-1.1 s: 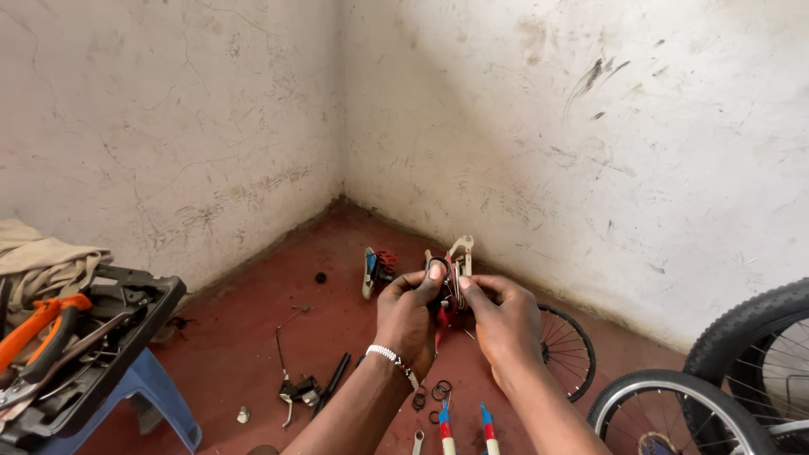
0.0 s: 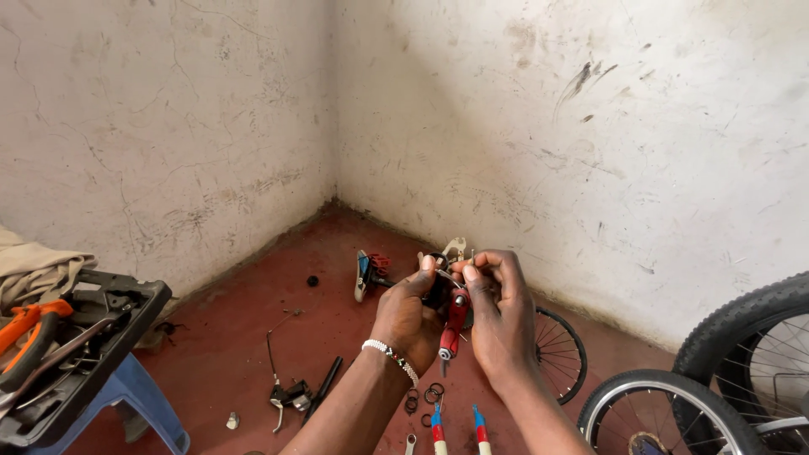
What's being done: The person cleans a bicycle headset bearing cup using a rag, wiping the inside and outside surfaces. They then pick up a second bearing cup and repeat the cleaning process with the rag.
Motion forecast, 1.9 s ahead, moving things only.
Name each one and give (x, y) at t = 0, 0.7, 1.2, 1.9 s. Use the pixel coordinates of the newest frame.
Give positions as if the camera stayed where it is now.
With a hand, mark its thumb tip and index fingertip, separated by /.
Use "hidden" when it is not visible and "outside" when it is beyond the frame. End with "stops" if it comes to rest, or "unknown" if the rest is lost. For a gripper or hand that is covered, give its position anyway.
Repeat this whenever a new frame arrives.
black bicycle shifter with clamp: (436, 282) (432, 273) (421, 271) (428, 283)
red folding hex key set: (455, 316) (448, 326) (445, 331) (444, 338)
left hand: (433, 254)/(441, 266) (426, 243)/(436, 252) (417, 239)/(429, 250) (429, 250)/(436, 265)
right hand: (469, 270)/(469, 269) (459, 269)/(460, 269) (436, 273)/(433, 279) (448, 278)/(444, 281)

